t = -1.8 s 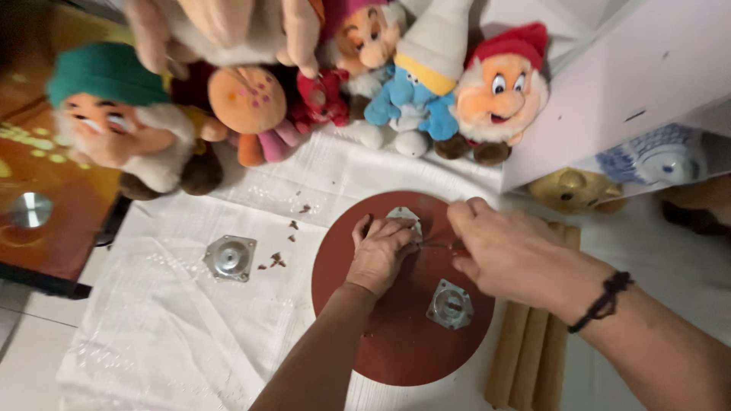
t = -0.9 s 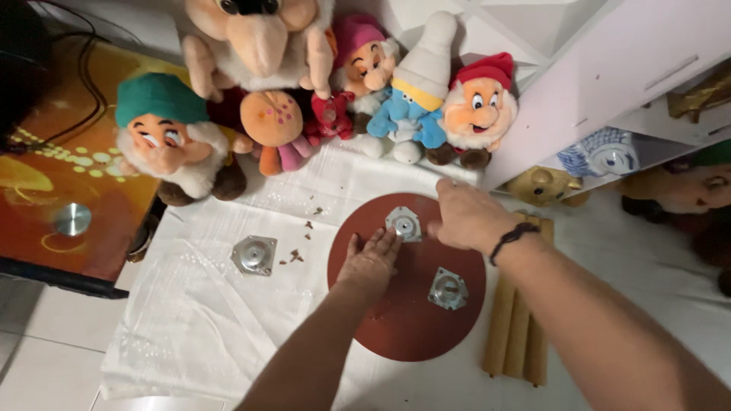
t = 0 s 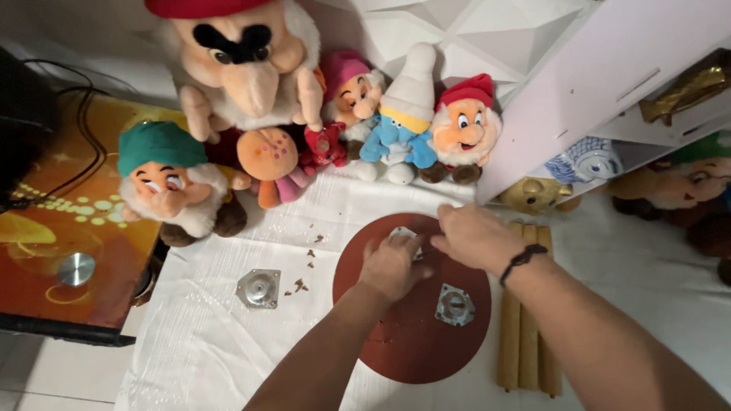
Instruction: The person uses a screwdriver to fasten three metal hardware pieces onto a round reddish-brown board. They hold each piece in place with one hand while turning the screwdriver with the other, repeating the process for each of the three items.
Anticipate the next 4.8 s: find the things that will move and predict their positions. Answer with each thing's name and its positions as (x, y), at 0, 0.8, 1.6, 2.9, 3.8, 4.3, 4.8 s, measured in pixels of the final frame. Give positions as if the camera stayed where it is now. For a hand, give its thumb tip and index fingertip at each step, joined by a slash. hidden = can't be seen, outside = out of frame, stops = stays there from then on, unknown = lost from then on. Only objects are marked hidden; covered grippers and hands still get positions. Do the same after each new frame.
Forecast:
left hand: (428, 274)/(423, 239) (446, 242)/(442, 229) (377, 292)/(393, 262) (379, 287)/(392, 259) (379, 283)/(392, 259) (380, 283)/(392, 258) (313, 251)/(310, 239)
right hand: (434, 241)/(451, 224) (440, 227)/(461, 219) (452, 230)/(441, 219) (436, 245)/(438, 212) (436, 232)/(455, 230) (443, 249)/(449, 238) (440, 244)/(442, 229)

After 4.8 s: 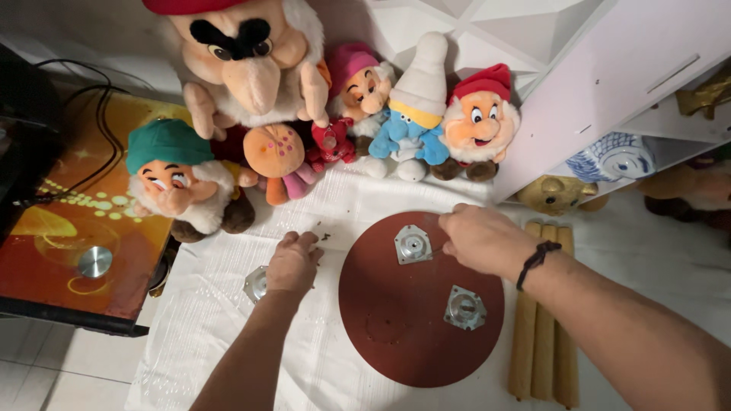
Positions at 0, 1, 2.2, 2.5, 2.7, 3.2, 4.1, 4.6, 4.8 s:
red-handled screwdriver: (445, 247) (441, 245) (438, 244) (440, 238) (443, 236) (447, 241) (471, 251) (464, 251) (462, 252)
left hand: (319, 251)/(317, 239) (307, 251)/(302, 251) (376, 279)/(394, 251) (376, 279)/(394, 251) (374, 280)/(393, 251) (378, 258)/(380, 243) (400, 262)/(401, 255) stops
right hand: (447, 249)/(450, 232) (438, 244)/(449, 219) (442, 242)/(451, 231) (446, 240)/(447, 225) (454, 242)/(455, 229) (450, 242)/(458, 231) (479, 253)/(485, 250) (470, 256)/(476, 252) (466, 259)/(466, 246)

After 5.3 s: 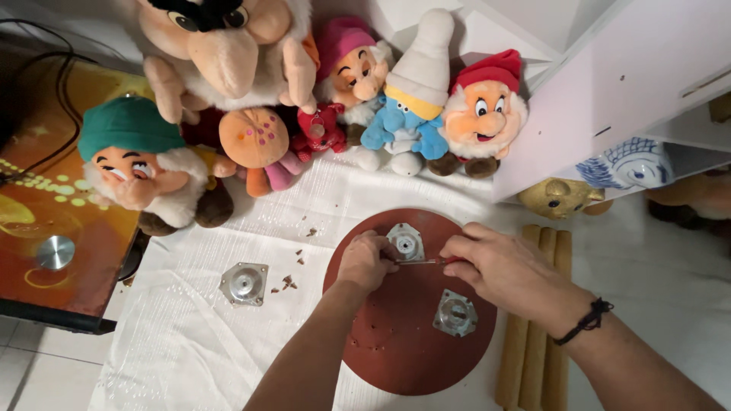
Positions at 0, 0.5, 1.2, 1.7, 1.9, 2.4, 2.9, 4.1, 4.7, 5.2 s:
red-handled screwdriver: (443, 261) (423, 256) (415, 254) (410, 253) (408, 253) (397, 255) (401, 257) (418, 257) (403, 259) (432, 239)
left hand: (393, 271)/(396, 258) (397, 269)/(395, 255) (392, 267)/(393, 253) (385, 277)/(389, 256) (384, 287)/(388, 257) (385, 287)/(388, 256) (388, 283)/(390, 255) (297, 236)/(297, 229) (314, 230)/(310, 225) (325, 213)/(320, 210)
right hand: (449, 272)/(445, 257) (453, 260)/(434, 260) (394, 253)/(398, 233) (410, 249)/(403, 235) (409, 241)/(423, 214) (390, 234)/(418, 212) (403, 251)/(414, 219) (440, 254)/(428, 240) (410, 263)/(409, 241) (433, 218)/(464, 232)

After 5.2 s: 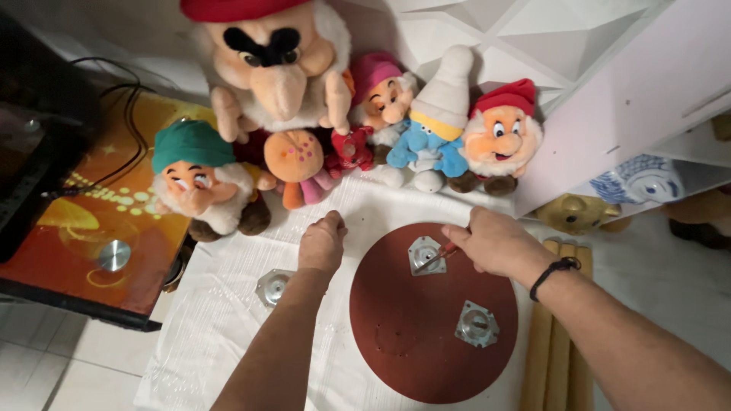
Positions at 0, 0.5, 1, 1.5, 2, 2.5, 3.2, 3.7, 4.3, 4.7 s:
red-handled screwdriver: (445, 249) (438, 276) (488, 272) (490, 241) (475, 225) (469, 224) (444, 224) (430, 214) (434, 217) (443, 223)
left hand: (346, 230)/(341, 227) (415, 236)/(414, 231) (422, 239)/(425, 237) (424, 241)/(429, 222) (418, 241)/(425, 215) (409, 242)/(420, 216) (415, 242)/(417, 217) (415, 241)/(418, 219) (388, 284)/(390, 260) (381, 287)/(392, 266)
right hand: (446, 230)/(475, 243) (438, 291)/(459, 280) (495, 280)/(505, 263) (499, 249)/(508, 240) (483, 231)/(493, 220) (479, 229)/(486, 217) (452, 228)/(451, 223) (431, 223)/(430, 200) (455, 216)/(438, 201) (446, 233)/(453, 203)

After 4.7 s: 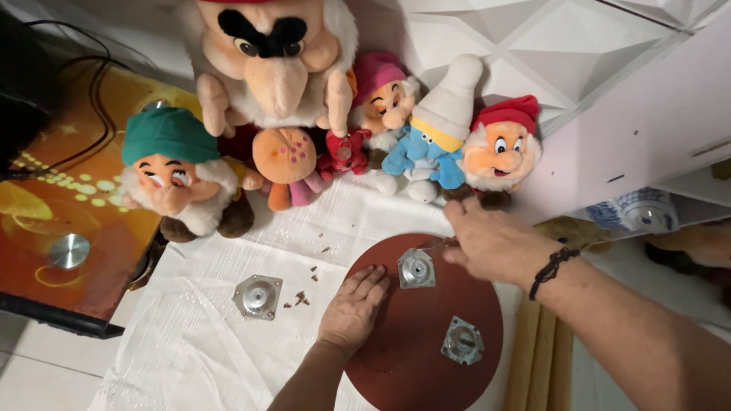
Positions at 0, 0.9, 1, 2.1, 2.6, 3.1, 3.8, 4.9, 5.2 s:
red-handled screwdriver: (447, 242) (422, 236) (428, 237) (441, 237) hidden hidden (429, 237) hidden hidden
right hand: (449, 254)/(459, 222) (429, 230)/(436, 217) (429, 224)/(449, 213) (439, 234)/(458, 234) (419, 227)/(432, 222) (434, 248)/(432, 240) (435, 229)/(443, 225) (434, 245)/(433, 239) (420, 248)/(419, 218)

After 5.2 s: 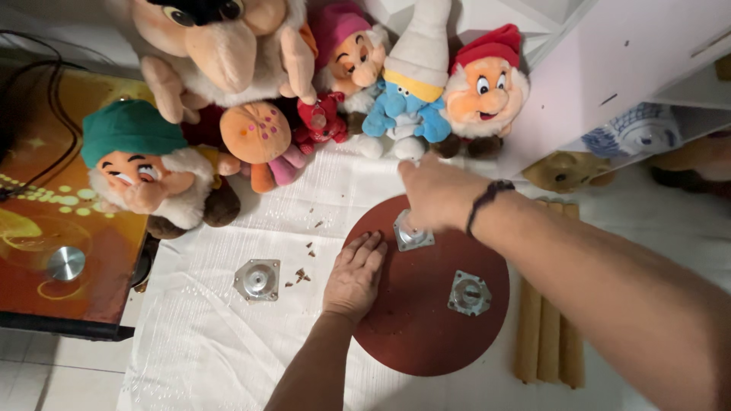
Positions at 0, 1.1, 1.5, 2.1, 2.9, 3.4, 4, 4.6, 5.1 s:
red-handled screwdriver: hidden hidden hidden (472, 210) (461, 277) (492, 223) (479, 215) (487, 245) (490, 254)
left hand: (377, 265)/(384, 243) (378, 262)/(386, 241) (378, 264)/(386, 241) (376, 265)/(386, 241) (270, 305)/(263, 255) (314, 292)/(296, 274) (355, 312)/(347, 303) (347, 243)/(338, 221) (314, 236)/(305, 226)
right hand: (418, 211)/(413, 180) (431, 185)/(435, 185) (444, 213)/(442, 206) (461, 219)/(476, 218) (458, 293)/(464, 296) (491, 252)/(509, 242) (481, 240)/(495, 234) (481, 263)/(491, 263) (483, 269)/(494, 269)

